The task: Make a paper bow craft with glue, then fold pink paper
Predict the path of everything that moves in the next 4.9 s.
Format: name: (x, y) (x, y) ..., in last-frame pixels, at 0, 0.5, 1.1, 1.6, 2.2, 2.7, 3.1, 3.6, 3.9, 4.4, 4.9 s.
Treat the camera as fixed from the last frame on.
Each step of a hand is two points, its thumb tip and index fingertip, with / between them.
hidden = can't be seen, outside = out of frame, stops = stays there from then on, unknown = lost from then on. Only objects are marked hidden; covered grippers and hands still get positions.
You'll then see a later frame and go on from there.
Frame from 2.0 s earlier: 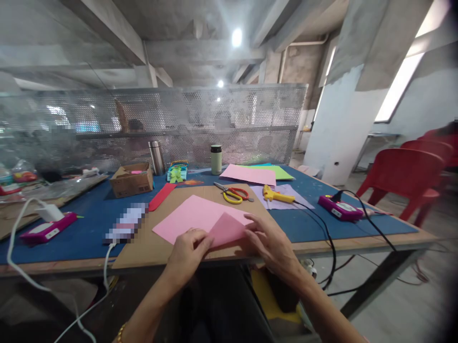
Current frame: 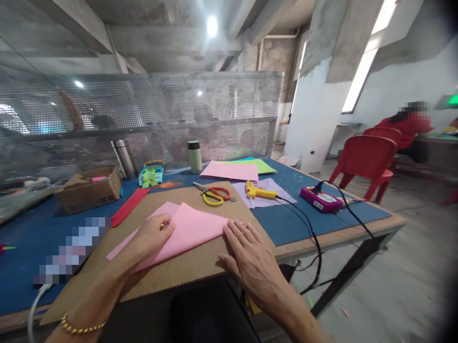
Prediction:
left hand: (173, 222)/(166, 232) (178, 222)/(169, 229) (178, 222)/(169, 229) (178, 220)/(169, 225) (176, 221)/(171, 224) (175, 220)/(171, 224) (177, 221)/(171, 223) (178, 222)/(171, 224) (177, 225)/(173, 222) (176, 225)/(186, 208) (178, 222)/(185, 217)
right hand: (219, 256)/(224, 227) (221, 255)/(226, 226) (219, 253)/(226, 226) (222, 252)/(225, 225) (219, 249)/(223, 224) stops

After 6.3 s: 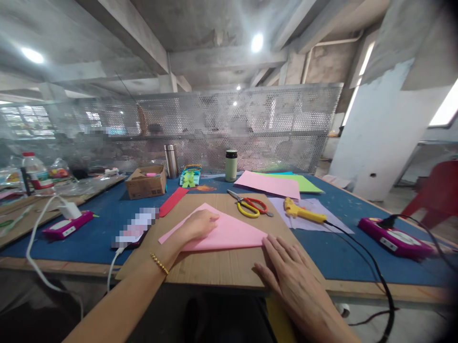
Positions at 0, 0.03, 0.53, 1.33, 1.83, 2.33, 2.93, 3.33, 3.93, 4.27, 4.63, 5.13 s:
pink paper sheet: (223, 231) (223, 231) (222, 230) (220, 229) (224, 199) (231, 201) (229, 189) (212, 238) (214, 257) (214, 241) (211, 236) (211, 236)
left hand: (215, 225)/(219, 222) (215, 225)/(219, 222) (215, 224)/(218, 227) (212, 224)/(211, 213) (191, 212)/(188, 196) (202, 203)/(200, 192) (190, 193)/(188, 195) (177, 238)/(184, 239) (171, 263)/(181, 257) (172, 251)/(175, 257) (176, 236)/(169, 249) (177, 239)/(170, 242)
right hand: (257, 264)/(260, 241) (257, 265)/(261, 241) (233, 211)/(237, 217) (221, 218)/(225, 215) (244, 192)/(257, 198) (262, 200)/(269, 207) (254, 183)/(260, 185) (239, 230)/(237, 234) (246, 255)/(243, 259) (245, 258)/(245, 264) (243, 247)/(252, 261) (246, 245)/(253, 258)

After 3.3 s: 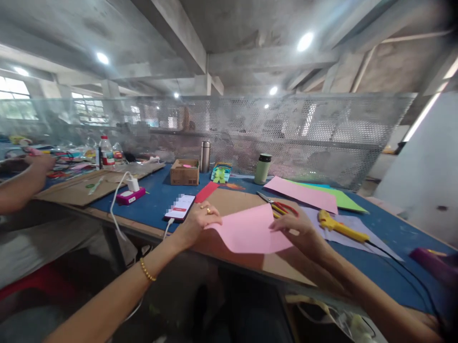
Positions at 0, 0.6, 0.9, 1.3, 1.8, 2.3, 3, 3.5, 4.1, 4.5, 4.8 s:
pink paper sheet: (249, 230) (249, 247) (250, 233) (247, 229) stops
left hand: (219, 223)/(223, 226) (212, 242)/(218, 240) (214, 233)/(213, 239) (216, 222)/(209, 231) (214, 225)/(209, 226) stops
right hand: (276, 228)/(272, 232) (280, 252)/(275, 256) (279, 254)/(277, 260) (277, 245)/(285, 259) (280, 244)/(287, 256) (277, 243)/(282, 254) (275, 244)/(280, 252) (275, 244)/(278, 250) (274, 241)/(279, 248) stops

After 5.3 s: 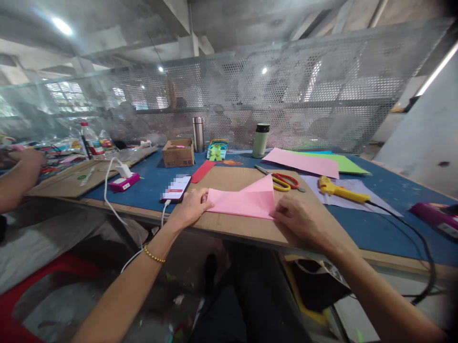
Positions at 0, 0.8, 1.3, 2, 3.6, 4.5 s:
left hand: (212, 204)/(211, 199) (211, 201)/(206, 204) (212, 202)/(211, 197) (213, 202)/(219, 198) (253, 239)/(252, 213) (252, 239)/(254, 215)
right hand: (274, 210)/(281, 217) (272, 211)/(280, 217) (274, 214)/(280, 217) (274, 212)/(266, 208) (288, 207)/(274, 205) (278, 198)/(278, 205)

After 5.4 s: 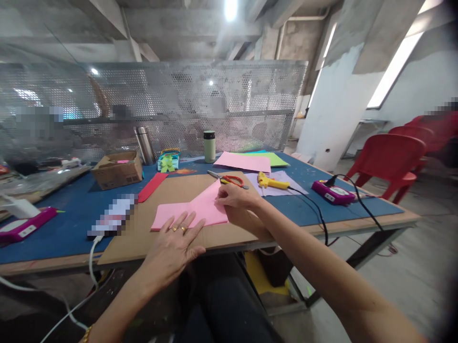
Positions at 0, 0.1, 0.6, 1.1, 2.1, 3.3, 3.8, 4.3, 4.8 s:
left hand: (204, 248)/(205, 221) (204, 248)/(205, 221) (203, 248)/(204, 220) (203, 248)/(203, 220) (210, 252)/(204, 219) (207, 261)/(212, 222) (205, 261)/(209, 222) (206, 261)/(210, 221) (210, 259)/(212, 219)
right hand: (218, 203)/(221, 204) (217, 204)/(218, 202) (221, 214)/(217, 202) (224, 215)/(216, 203) (223, 214)/(217, 207) (207, 207)/(211, 201) (203, 203)/(205, 198) (206, 194)/(205, 194) (225, 225)/(220, 223)

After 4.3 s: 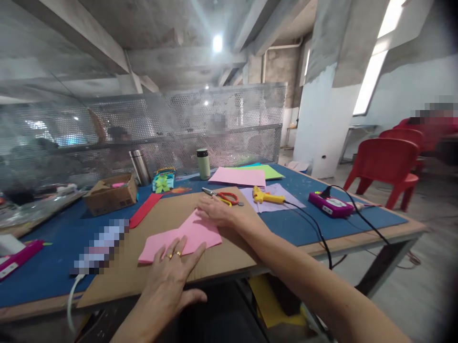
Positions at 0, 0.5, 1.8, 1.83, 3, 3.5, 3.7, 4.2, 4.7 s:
left hand: (199, 293)/(203, 244) (203, 291)/(204, 242) (190, 295)/(180, 249) (190, 294)/(180, 250) (189, 289)/(173, 250) (208, 282)/(196, 243) (210, 283)/(199, 243) (208, 286)/(196, 248) (209, 282)/(198, 243)
right hand: (199, 214)/(199, 213) (217, 249)/(211, 246) (196, 283)/(191, 241) (196, 282)/(191, 241) (197, 280)/(195, 242) (209, 275)/(208, 246) (218, 247)/(224, 250) (196, 244)/(194, 246) (203, 270)/(204, 241)

